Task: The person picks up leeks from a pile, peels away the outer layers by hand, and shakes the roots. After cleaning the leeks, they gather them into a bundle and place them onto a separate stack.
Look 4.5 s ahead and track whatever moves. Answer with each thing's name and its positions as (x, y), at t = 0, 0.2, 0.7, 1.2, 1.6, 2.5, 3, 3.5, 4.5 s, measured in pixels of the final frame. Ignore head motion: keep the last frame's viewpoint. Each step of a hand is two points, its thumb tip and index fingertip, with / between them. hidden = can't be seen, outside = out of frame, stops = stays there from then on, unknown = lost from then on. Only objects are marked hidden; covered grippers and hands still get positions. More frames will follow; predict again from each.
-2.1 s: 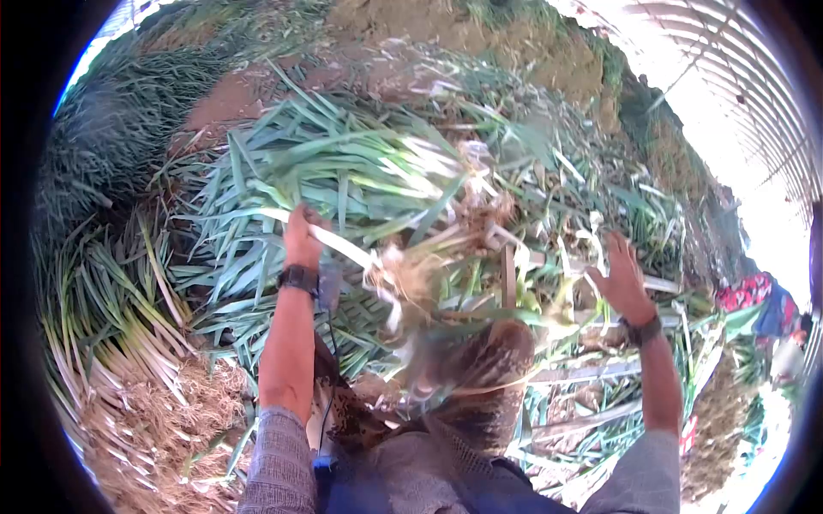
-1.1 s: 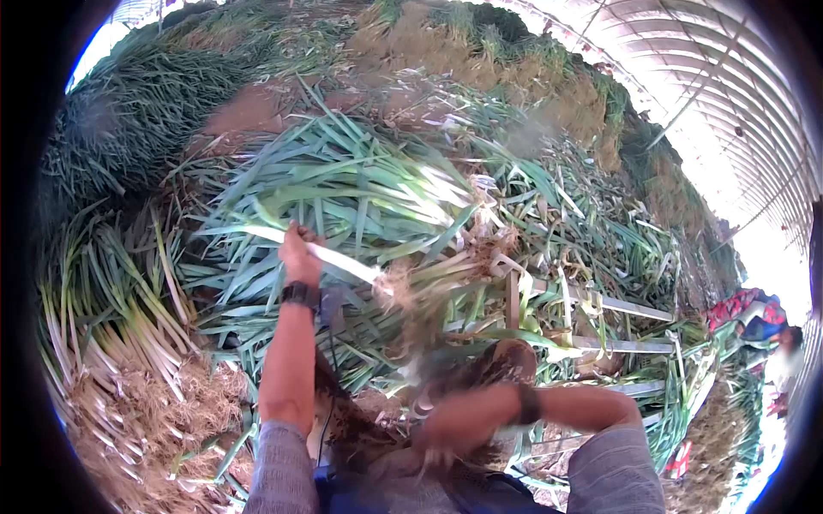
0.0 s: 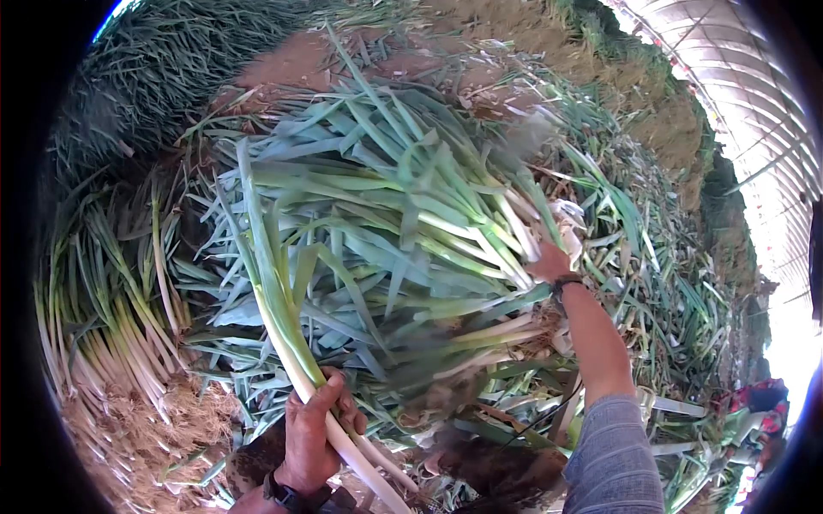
bunch of leeks: (293, 353) (301, 359) (314, 382) (313, 378) (304, 377) (293, 405) (287, 327) (299, 441) (292, 333)
bunch of leeks: (476, 206) (475, 212) (469, 229) (455, 244) (411, 270) hidden hidden hidden hidden
left hand: (334, 376)/(336, 375) (344, 384)/(345, 384) (365, 408)/(360, 400) (362, 402)/(362, 397) (340, 389)/(340, 395) (316, 393)/(333, 375) (291, 314)/(301, 301) (308, 383)/(322, 367) (295, 319)/(310, 311)
right hand: (529, 264)/(539, 245) (516, 283)/(527, 268) (499, 309)/(511, 280) (472, 337)/(477, 319) (418, 391)/(413, 375) (410, 506)/(416, 493) outside outside outside

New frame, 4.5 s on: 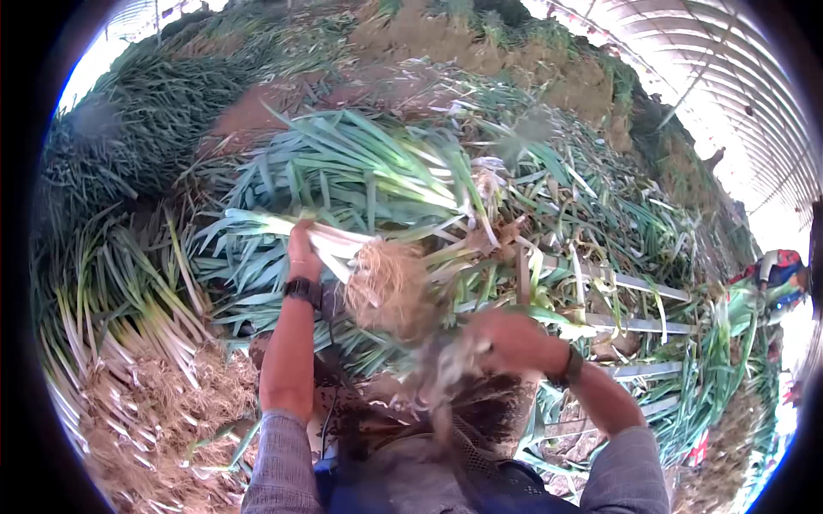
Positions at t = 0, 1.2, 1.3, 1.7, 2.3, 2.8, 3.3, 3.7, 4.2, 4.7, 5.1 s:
bunch of leeks: (306, 231) (447, 316) (441, 338) (388, 308) (396, 345) (57, 250) (63, 352) hidden hidden hidden hidden
bunch of leeks: hidden hidden hidden hidden hidden hidden hidden (373, 161) (383, 157) (385, 163) (384, 176)
left hand: (309, 216)/(317, 217) (433, 393)/(410, 345) (434, 417)/(414, 374) (388, 385)/(387, 380) (361, 422)/(341, 390) (116, 375)/(80, 347) (106, 380)/(100, 382) (295, 240)/(303, 236) (383, 258)/(388, 259) (405, 275)/(405, 272) (411, 295)/(409, 287)
right hand: (473, 356)/(467, 341) (435, 313)/(421, 311) (439, 323)/(424, 322) (415, 407)/(417, 403) (403, 341)/(389, 336) (243, 404)/(197, 333) (356, 337)/(354, 316) (433, 250)/(435, 242) (440, 204)/(442, 179) (441, 219)/(442, 199) (450, 217)/(447, 202)

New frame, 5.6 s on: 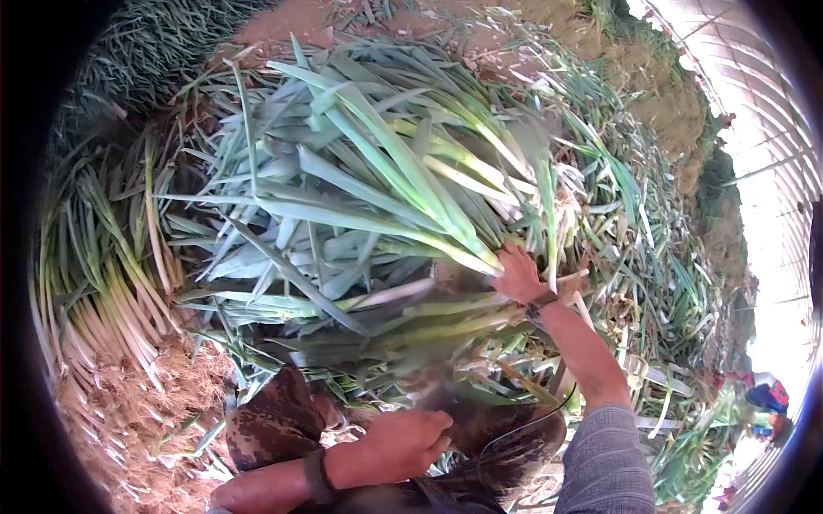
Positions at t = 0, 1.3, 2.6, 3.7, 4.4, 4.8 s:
bunch of leeks: (444, 231) (313, 289) outside outside (293, 499) (277, 513)
left hand: (447, 439)/(443, 422) (422, 444)/(425, 430) (415, 371)/(415, 339) (400, 325)/(389, 332) (339, 245)/(355, 246) (353, 247)/(358, 253)
right hand: (490, 276)/(494, 253) (405, 300)/(411, 274) (399, 453)/(409, 396) (432, 436)/(439, 416) (485, 405)/(455, 371) (420, 468)/(382, 428)

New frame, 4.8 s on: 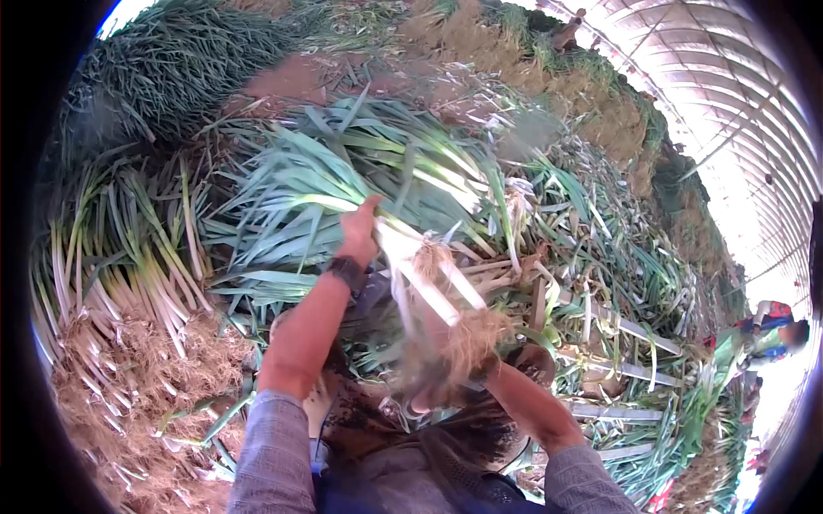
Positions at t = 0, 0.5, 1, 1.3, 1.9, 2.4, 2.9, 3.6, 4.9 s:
bunch of leeks: (364, 213) (386, 220) (367, 214) (345, 209) (350, 215) (398, 249) (403, 280) (375, 324) (388, 350)
left hand: (379, 190)/(379, 201) (390, 191)/(391, 204) (369, 185)/(370, 188) (345, 178)/(350, 181) (352, 187)/(360, 192) (413, 236)/(412, 240) (408, 261)/(418, 275) (379, 339)/(391, 342) (408, 411)/(408, 408)
right hand: (430, 311)/(401, 283) (423, 299)/(422, 289) (494, 336)/(499, 299) (419, 435)/(405, 434) (419, 389)/(403, 379) (477, 321)/(481, 297) (437, 311)/(414, 317) (407, 367)/(400, 361) (405, 430)/(400, 396)

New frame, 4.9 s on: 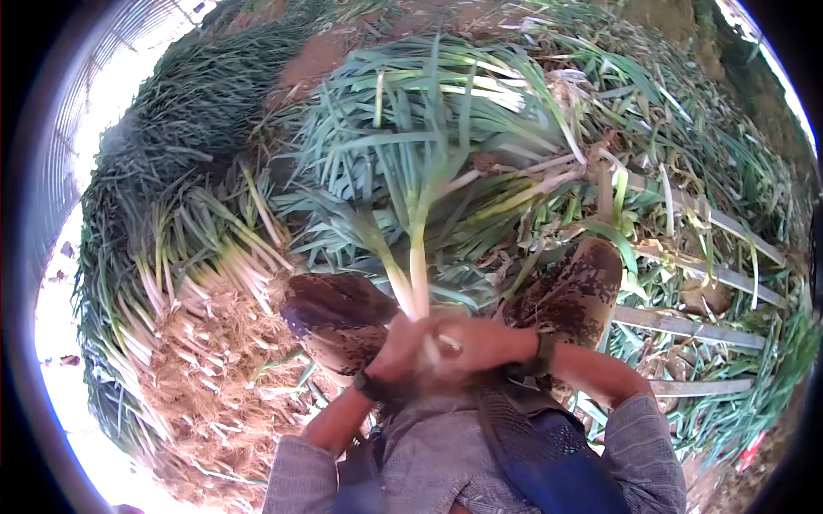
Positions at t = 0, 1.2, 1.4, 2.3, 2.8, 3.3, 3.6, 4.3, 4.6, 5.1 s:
bunch of leeks: (411, 257) (123, 243) (89, 284) hidden hidden hidden hidden hidden hidden hidden
bunch of leeks: (495, 208) (495, 208) (495, 208) (495, 208) (492, 198) (489, 210) (486, 217) (475, 191) (481, 222) (479, 241)
left hand: (433, 319)/(440, 317) (161, 304)/(165, 292) (122, 311)/(119, 316) (393, 145)/(403, 147) (437, 163)/(443, 170) (448, 196)/(451, 192) (451, 211)/(451, 202) (460, 245)/(457, 239) (453, 273)/(450, 263) (446, 260)/(454, 247)
right hand: (438, 342)/(437, 306) (216, 333)/(180, 268) (330, 277)/(318, 228) (569, 161)/(568, 151) (541, 200)/(535, 176) (544, 204)/(531, 184) (540, 204)/(530, 194) (534, 198)/(522, 178) (546, 220)/(540, 201) (543, 233)/(539, 225)

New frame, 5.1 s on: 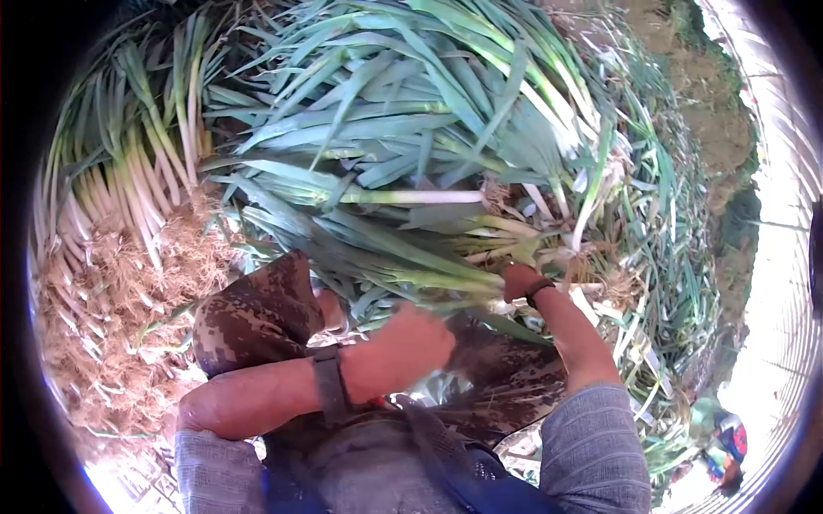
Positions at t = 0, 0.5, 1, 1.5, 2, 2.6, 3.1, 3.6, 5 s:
bunch of leeks: (444, 276) (407, 293) (408, 286) (468, 354) outside outside (408, 118) (304, 357) (350, 309)
left hand: (428, 349)/(440, 332) (412, 355)/(416, 337) (402, 355)/(409, 340) (426, 363)/(427, 348) (535, 347)/(538, 327) (722, 383)/(709, 291) outside (439, 149)/(417, 87) (283, 93)/(394, 97)
right hand: (509, 296)/(508, 281) (494, 309)/(494, 288) (486, 320)/(487, 298) (534, 272)/(533, 253) (649, 341)/(657, 311) (646, 383)/(690, 350) (615, 365)/(633, 335) (374, 351)/(390, 283) (374, 333)/(374, 293)

